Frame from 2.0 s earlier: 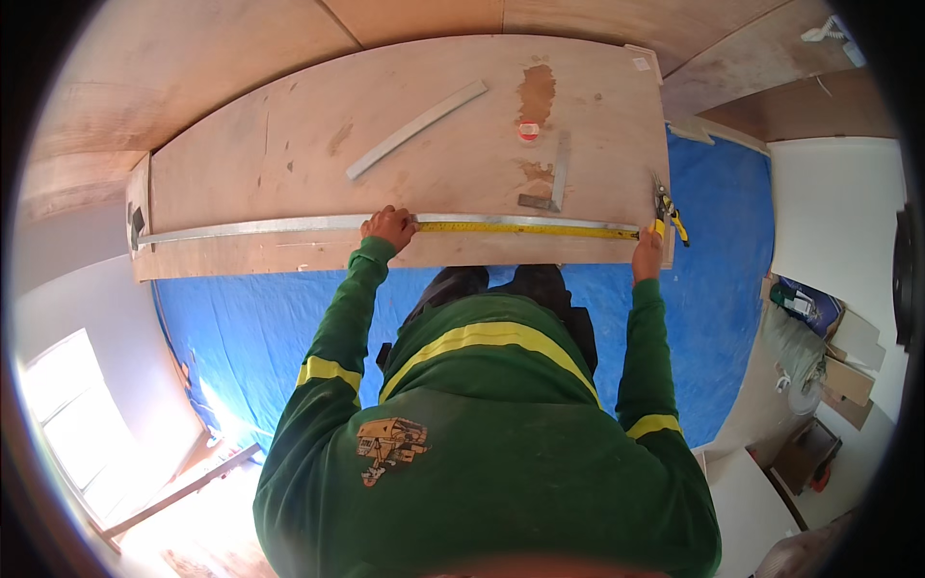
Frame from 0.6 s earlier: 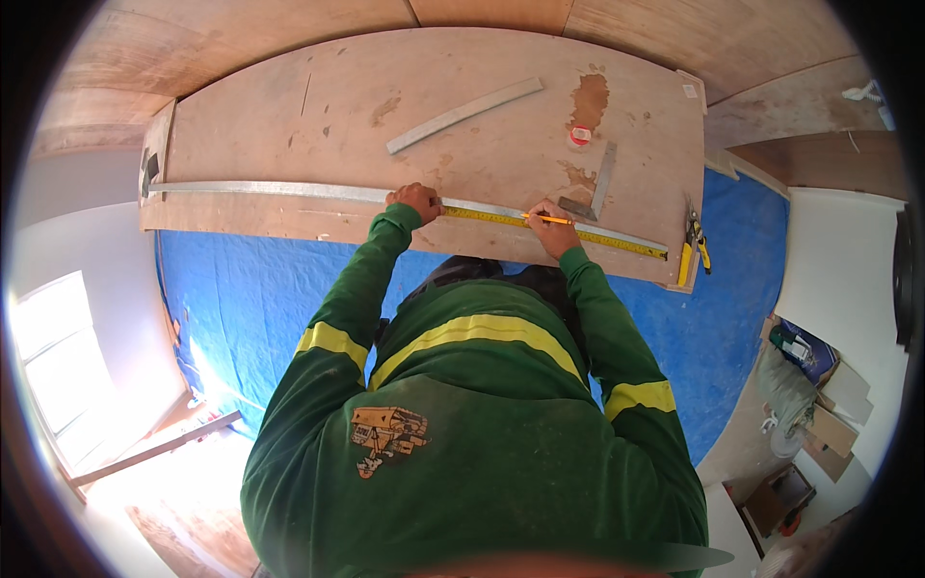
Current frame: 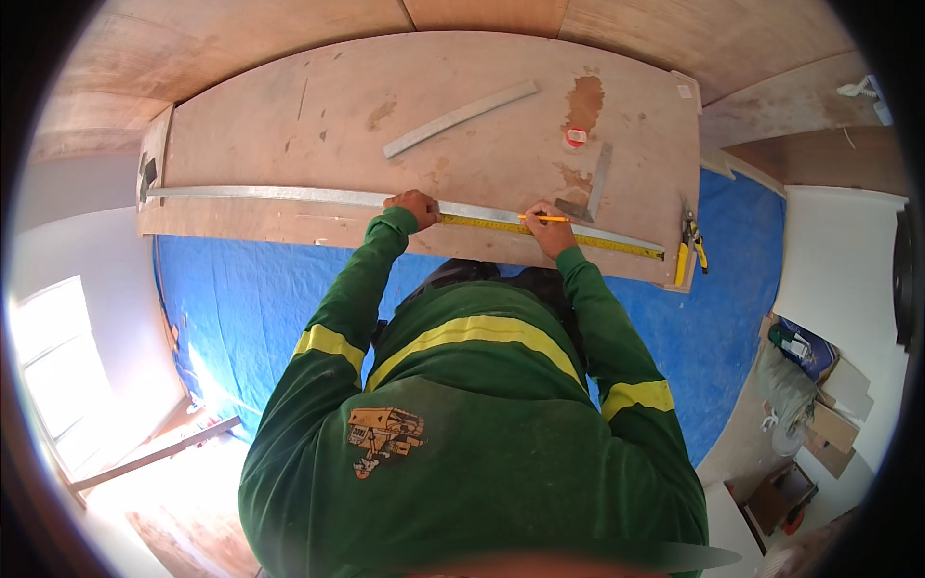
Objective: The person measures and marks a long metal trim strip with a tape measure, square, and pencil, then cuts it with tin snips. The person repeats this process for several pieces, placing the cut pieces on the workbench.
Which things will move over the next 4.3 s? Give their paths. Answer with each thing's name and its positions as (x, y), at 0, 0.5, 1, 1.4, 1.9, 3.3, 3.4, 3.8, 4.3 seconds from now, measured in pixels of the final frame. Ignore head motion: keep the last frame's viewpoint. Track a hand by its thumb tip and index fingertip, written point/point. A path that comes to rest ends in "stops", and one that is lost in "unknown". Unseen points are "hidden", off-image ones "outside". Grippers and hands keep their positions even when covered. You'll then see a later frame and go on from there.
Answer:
red tape measure: (426, 215) (427, 215) (455, 191) (461, 146) (456, 152) stops
yellow pencil: (548, 218) (545, 220) (634, 240) (628, 227) (602, 197) (551, 239) (551, 258) (551, 253) (527, 239)
metal try square: (594, 195) (594, 195) (594, 195) (594, 195) (596, 194) (512, 209) (512, 203) stops
left hand: (438, 220)/(432, 215) (438, 220)/(433, 216) (468, 196)/(462, 195) (471, 148)/(467, 145) (465, 159)/(461, 130) (493, 242)/(506, 221) stops
right hand: (527, 218)/(530, 219) (526, 220)/(529, 221) (629, 225)/(615, 219) (613, 223)/(614, 238) (580, 202)/(585, 214) (534, 240)/(532, 246) (551, 241)/(546, 246) (545, 244)/(546, 238) (521, 237)/(526, 225)

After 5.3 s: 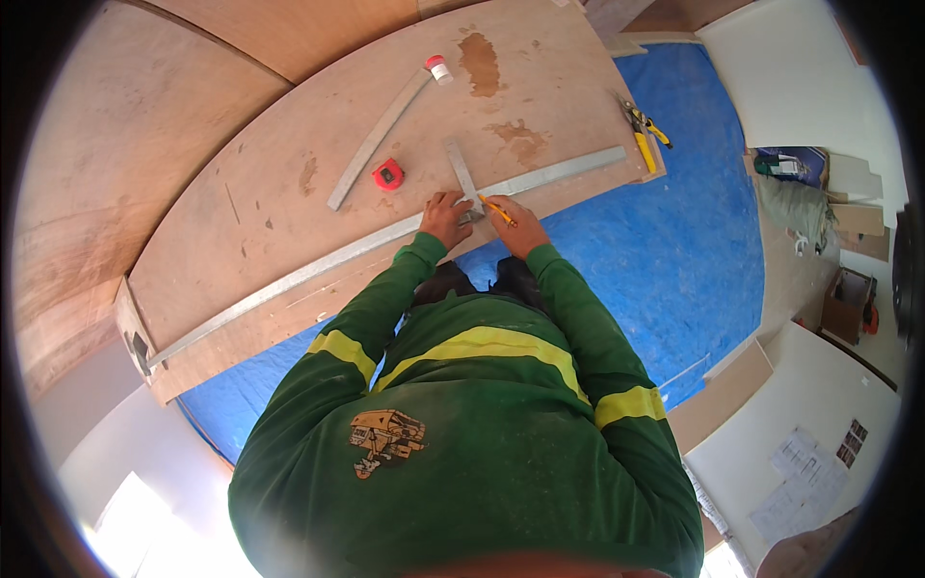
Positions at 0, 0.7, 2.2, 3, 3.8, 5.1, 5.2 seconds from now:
long metal trim strip: (396, 230) (396, 230) (399, 230) (435, 212) (435, 187) (444, 179) (444, 180)
yellow pencil: (497, 211) (497, 215) (524, 114) stops
metal try square: (467, 185) (466, 183) (463, 109) stops
yellow-handled tin snips: (642, 131) (642, 131) (640, 131) (577, 241) (580, 210) stops
left hand: (467, 228)/(472, 203) (469, 227)/(473, 203) (441, 226)/(435, 203) (544, 189)/(525, 157) (559, 159)/(515, 149) stops
right hand: (493, 212)/(490, 198) (489, 214)/(487, 202) (636, 160)/(649, 136) (569, 273)/(574, 246) (570, 235)/(577, 212) (561, 229)/(568, 220) (560, 229)/(567, 226)

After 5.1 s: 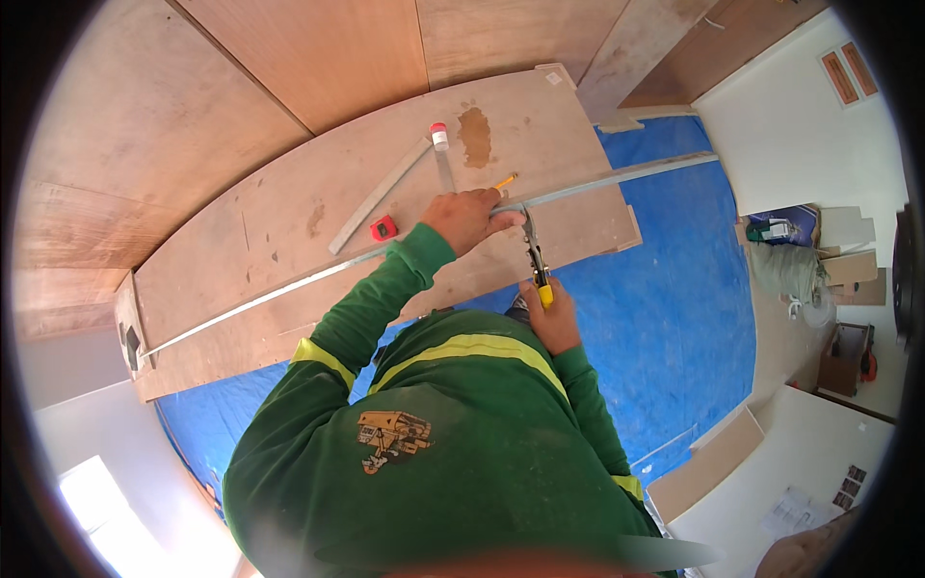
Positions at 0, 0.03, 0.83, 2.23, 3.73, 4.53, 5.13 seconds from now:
long metal trim strip: (426, 236) (426, 236) (420, 214) (438, 229) (430, 232) (443, 235) (421, 275)
yellow-handled tin snips: (538, 266) (538, 267) (538, 255) (536, 259) (531, 247) (560, 213) (560, 213)
left hand: (520, 220)/(489, 208) (520, 222)/(490, 210) (497, 195)/(495, 182) (497, 215)/(509, 201) (502, 212)/(506, 202) (487, 225)/(490, 208) (512, 254)/(512, 236)
right hand: (527, 287)/(536, 280) (526, 288)/(536, 286) (526, 286)/(534, 276) (524, 287)/(536, 276) (522, 264)/(527, 264) (592, 203)/(576, 199) (613, 190)/(592, 177)

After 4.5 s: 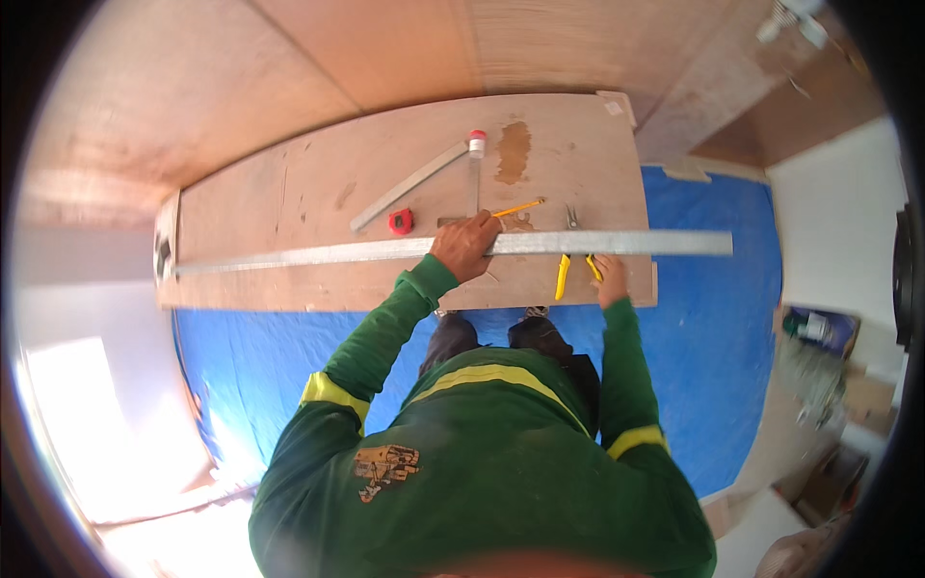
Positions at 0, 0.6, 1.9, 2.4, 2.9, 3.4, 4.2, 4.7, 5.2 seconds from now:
long metal trim strip: (441, 244) (384, 282) (291, 266) (352, 262) (313, 247) (344, 259) (345, 247) (289, 260) (325, 255)
left hand: (488, 245)/(494, 229) (512, 279)/(516, 261) (451, 259)/(448, 247) (470, 261)/(465, 252) (457, 252)/(452, 243) (471, 258)/(467, 248) (458, 251)/(454, 242) (457, 268)/(458, 255) (464, 259)/(462, 246)
right hand: (612, 249)/(600, 240) (596, 251)/(581, 230) (390, 251)/(395, 224) (762, 217)/(742, 224) (391, 235)/(398, 215) (758, 197)/(734, 201) (780, 226)/(767, 240) (365, 259)/(369, 237) (774, 252)/(771, 263)

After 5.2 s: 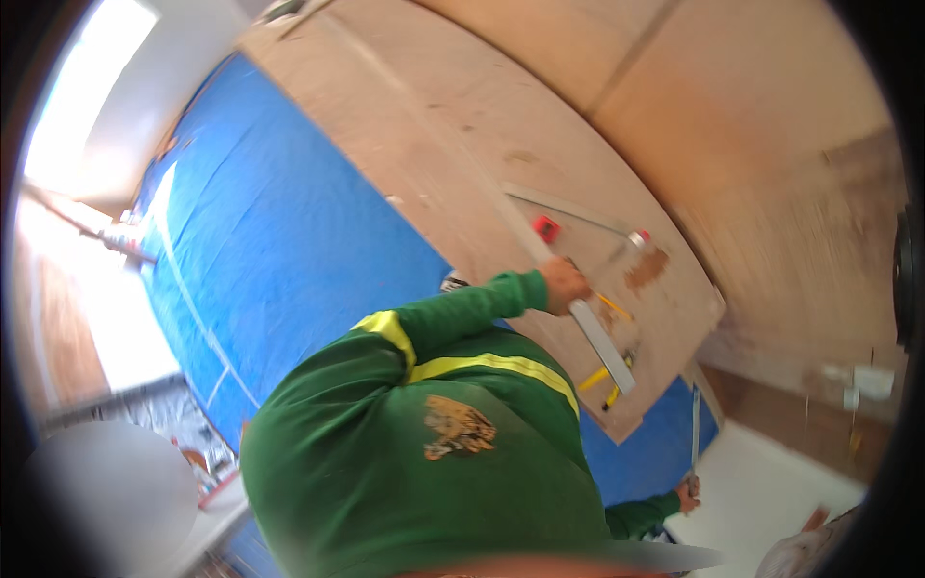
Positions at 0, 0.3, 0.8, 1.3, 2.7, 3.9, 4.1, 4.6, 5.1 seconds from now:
long metal trim strip: (494, 199) (482, 218) (493, 217) (512, 233) (512, 233) (488, 204) (479, 183) stops
short metal trim piece: (695, 441) (648, 445) (662, 331) (662, 296) stops
red tape measure: (546, 228) (546, 228) (546, 228) (546, 228) (507, 341) (473, 210) stops
yellow pencil: (614, 306) (614, 306) (614, 306) (614, 306) (533, 357) (592, 396) (573, 354) (572, 331) (519, 275)
left hand: (565, 308)/(574, 299) (522, 319)/(532, 306) (516, 311)/(540, 290) (501, 297)/(518, 271) (499, 354)/(516, 323) (472, 216)/(472, 210) stops
right hand: (704, 479)/(695, 483) (650, 479)/(640, 478) (699, 363)/(691, 346) (669, 317)/(669, 321) (514, 347)/(509, 348) (590, 373)/(582, 367) (576, 341)/(562, 341) (565, 322)/(571, 310) (513, 261)/(512, 260)

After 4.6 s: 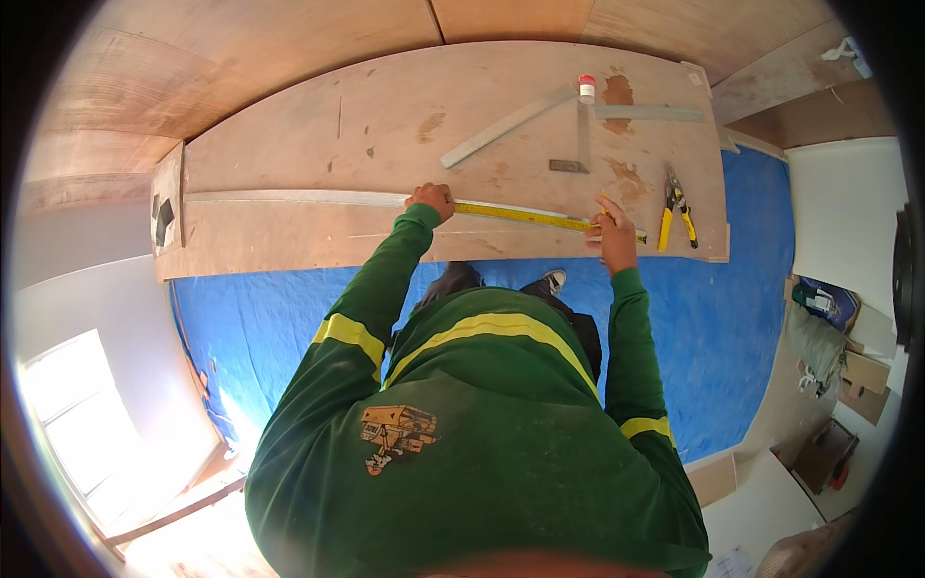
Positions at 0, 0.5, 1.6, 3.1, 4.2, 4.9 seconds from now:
red tape measure: (444, 205) (444, 206) (444, 210) (494, 153) (517, 138) (517, 138)
yellow pencil: (611, 218) (527, 216) (523, 216) (654, 273) (547, 258) (511, 249)
metal try square: (584, 147) (584, 147) (584, 147) (584, 147) (531, 235) (490, 227)
left hand: (450, 204)/(445, 202) (450, 207)/(447, 204) (448, 218)/(448, 214) (503, 156)/(498, 155) (494, 252)/(500, 228) (464, 254)/(468, 224)
right hand: (599, 214)/(594, 199) (512, 209)/(511, 207) (504, 214)/(504, 212) (652, 250)/(648, 249) (529, 253)/(523, 261) (489, 253)/(488, 268)

